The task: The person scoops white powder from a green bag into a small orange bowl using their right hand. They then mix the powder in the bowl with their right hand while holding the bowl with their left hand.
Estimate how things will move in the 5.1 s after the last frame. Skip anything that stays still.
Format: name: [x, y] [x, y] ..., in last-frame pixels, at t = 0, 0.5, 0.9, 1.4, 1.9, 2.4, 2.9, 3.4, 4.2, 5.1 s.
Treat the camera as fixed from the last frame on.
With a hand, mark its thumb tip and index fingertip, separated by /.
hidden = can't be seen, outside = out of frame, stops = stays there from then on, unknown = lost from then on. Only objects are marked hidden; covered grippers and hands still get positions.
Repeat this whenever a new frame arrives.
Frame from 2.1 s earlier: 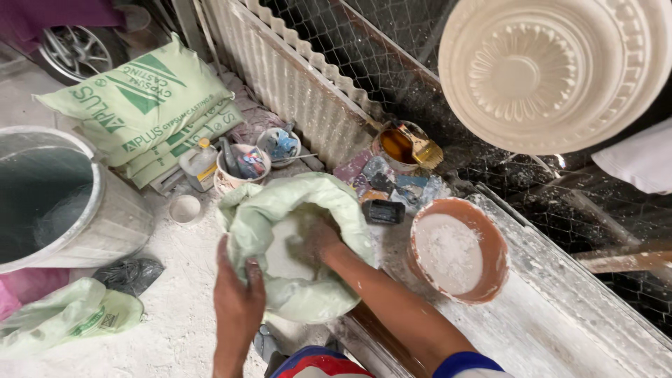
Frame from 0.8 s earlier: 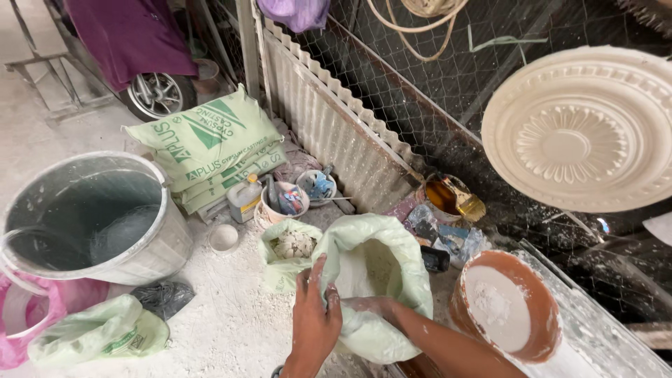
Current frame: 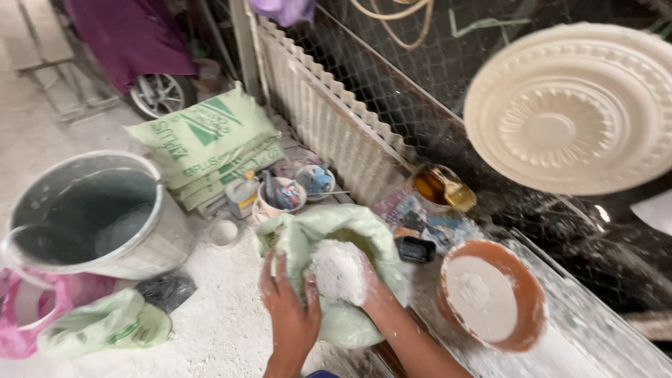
open green bag of white powder: [336, 271] [351, 264] [351, 264] [351, 264] [351, 264] [340, 271] [346, 265] [345, 267] [355, 257] [355, 257]
left hand: [310, 279]/[284, 254] [377, 287]/[364, 260] [448, 307]/[447, 277] [468, 319]/[459, 286] [489, 320]/[482, 285] [303, 275]/[285, 245] [303, 280]/[302, 246] [306, 277]/[301, 245] [415, 305]/[421, 286] [461, 288]/[463, 262]
right hand: [315, 271]/[304, 266] [467, 251]/[457, 250] [496, 272]/[490, 275] [495, 280]/[500, 284] [492, 276]/[504, 275] [311, 277]/[316, 260] [318, 292]/[313, 289] [330, 277]/[323, 280] [498, 247]/[494, 251] [487, 292]/[486, 296]

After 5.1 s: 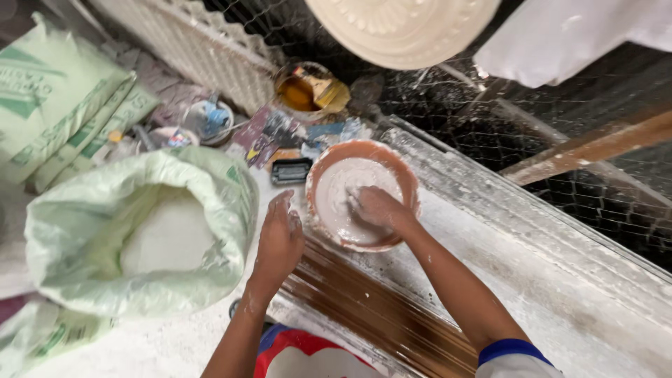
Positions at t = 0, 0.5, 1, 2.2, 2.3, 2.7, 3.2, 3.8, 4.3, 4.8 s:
open green bag of white powder: [145, 231] [145, 231] [138, 238] [146, 248] [148, 247] [146, 247] [137, 246] [137, 246] [137, 246] [146, 254]
left hand: [293, 222]/[289, 193] [136, 275]/[121, 253] [102, 276]/[84, 247] [104, 278]/[81, 249] [101, 277]/[79, 248] [102, 271]/[80, 247] [201, 249]/[186, 225] [306, 238]/[301, 216] [298, 241]/[292, 220] [88, 267]/[36, 250]
right hand: [359, 203]/[363, 207] [204, 244]/[190, 235] [214, 261]/[221, 256] [181, 215]/[169, 227] [167, 233]/[163, 232] [162, 246]/[157, 247] [275, 184]/[279, 181] [373, 188]/[381, 195] [364, 203]/[357, 206] [210, 239]/[195, 237]

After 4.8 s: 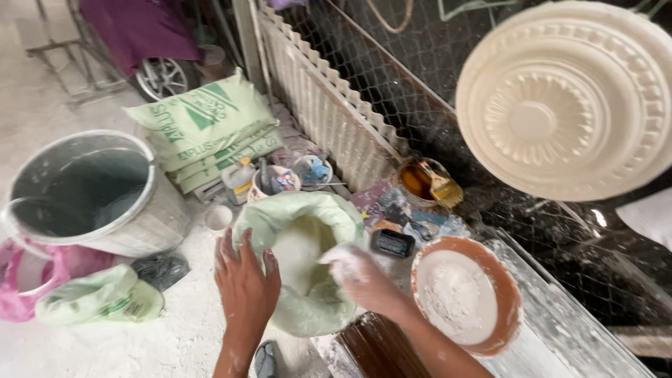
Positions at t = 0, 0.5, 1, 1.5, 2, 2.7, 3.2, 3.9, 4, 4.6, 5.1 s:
open green bag of white powder: [300, 260] [292, 253] [289, 254] [304, 256] [304, 256] [295, 247] [181, 223] [164, 277] [168, 283] [160, 282] [160, 282]
orange bowl: [465, 295] [465, 295] [465, 295] [465, 295] [465, 295] [465, 295] [465, 295] [465, 295] [465, 295] [465, 295] [448, 276]
left hand: [268, 253]/[248, 226] [257, 269]/[251, 235] [270, 265]/[256, 234] [379, 293]/[380, 270] [296, 253]/[275, 230] [255, 252]/[245, 236] [138, 255]/[139, 235] [137, 294]/[131, 302] [145, 296]/[138, 304] [184, 260]/[170, 251] [394, 272]/[390, 262]
right hand: [338, 270]/[325, 262] [280, 279]/[278, 278] [300, 239]/[286, 243] [470, 250]/[457, 249] [446, 252]/[447, 245] [356, 194]/[363, 185] [285, 187]/[298, 175] [204, 254]/[207, 243] [204, 258]/[206, 245] [205, 246]/[214, 241] [494, 296]/[499, 289]

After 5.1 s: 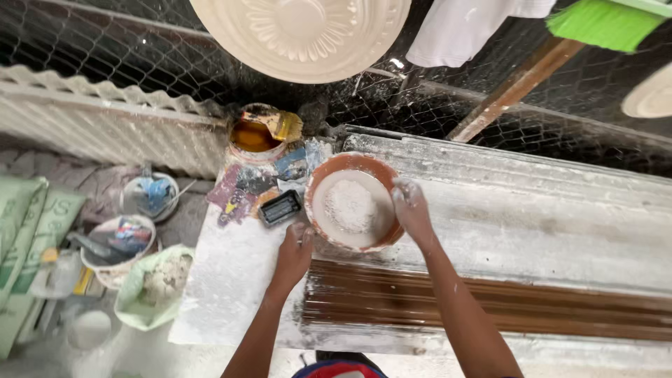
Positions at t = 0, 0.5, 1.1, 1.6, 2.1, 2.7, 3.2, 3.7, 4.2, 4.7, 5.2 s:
orange bowl: [355, 202] [374, 214] [260, 265] [228, 277] [227, 269] stops
yellow paintbrush: [281, 124] [281, 124] [281, 124] [281, 124] [311, 134] [358, 295] [287, 269] [308, 278] [332, 291] [313, 275] [308, 144]
left hand: [311, 229]/[303, 222] [335, 227]/[332, 226] [203, 289]/[204, 294] [164, 298]/[147, 311] [307, 112]/[276, 120] [385, 287]/[385, 279] [312, 280]/[307, 271] [339, 290]/[336, 280] [341, 293]/[346, 285] [320, 284]/[321, 277] [297, 130]/[288, 130]
right hand: [396, 191]/[397, 182] [406, 197]/[410, 206] [310, 238]/[313, 248] [287, 249]/[289, 245] [363, 266]/[364, 264] [402, 328]/[396, 320] [428, 344]/[418, 341] [433, 339]/[424, 337] [434, 345]/[423, 343] [425, 344]/[416, 343] [402, 293]/[395, 290]

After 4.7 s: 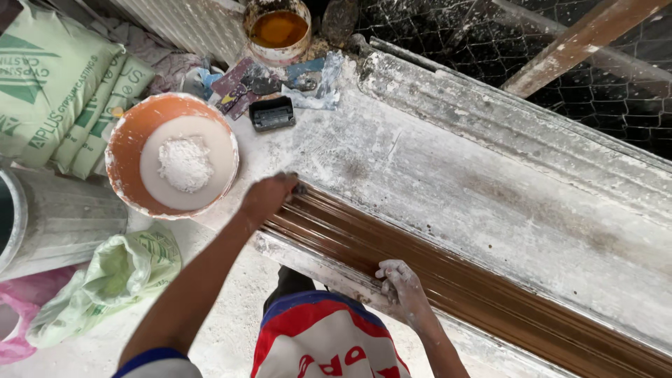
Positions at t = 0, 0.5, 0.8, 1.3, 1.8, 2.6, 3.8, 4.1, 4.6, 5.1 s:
orange bowl: [172, 155] [172, 155] [172, 155] [172, 155] [165, 164] [199, 158] [209, 152] [212, 154] [201, 158] [190, 164]
yellow paintbrush: [295, 187] [280, 28] [302, 18] [284, 17] stops
left hand: [290, 193]/[294, 187] [271, 15]/[265, 17] [293, 17]/[293, 20] [251, 8]/outside [125, 181]/[118, 177] [158, 178]/[144, 169] [157, 163]/[146, 165] [151, 159]/[146, 161] [146, 166]/[130, 162] [139, 170]/[141, 168]
right hand: [390, 272]/[382, 269] [376, 217]/[371, 213] [357, 176]/[355, 178] [351, 163]/[346, 167] [266, 151]/[260, 146] [241, 112]/[241, 105] [249, 105]/[249, 99] [255, 108]/[256, 104] [242, 110]/[244, 100] [217, 135]/[212, 126]

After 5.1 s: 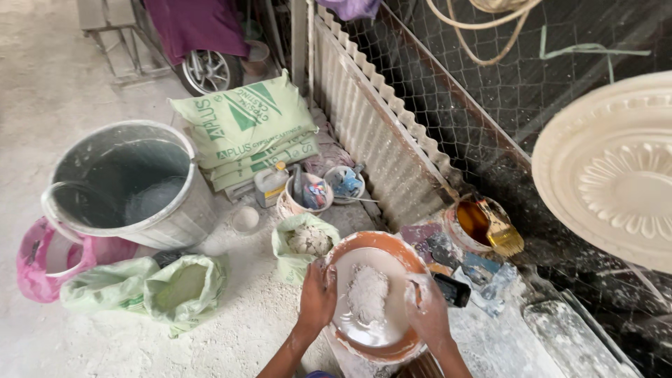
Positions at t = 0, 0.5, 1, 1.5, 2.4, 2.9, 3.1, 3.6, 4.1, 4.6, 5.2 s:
right hand: [410, 288]/[411, 277] [362, 303]/[370, 278] [400, 280]/[396, 264] [397, 274]/[394, 263] [400, 289]/[404, 275] [395, 287]/[401, 275] [397, 290]/[401, 278] [380, 277]/[382, 265] [366, 261]/[362, 260] [365, 292]/[364, 282] [367, 303]/[375, 297]

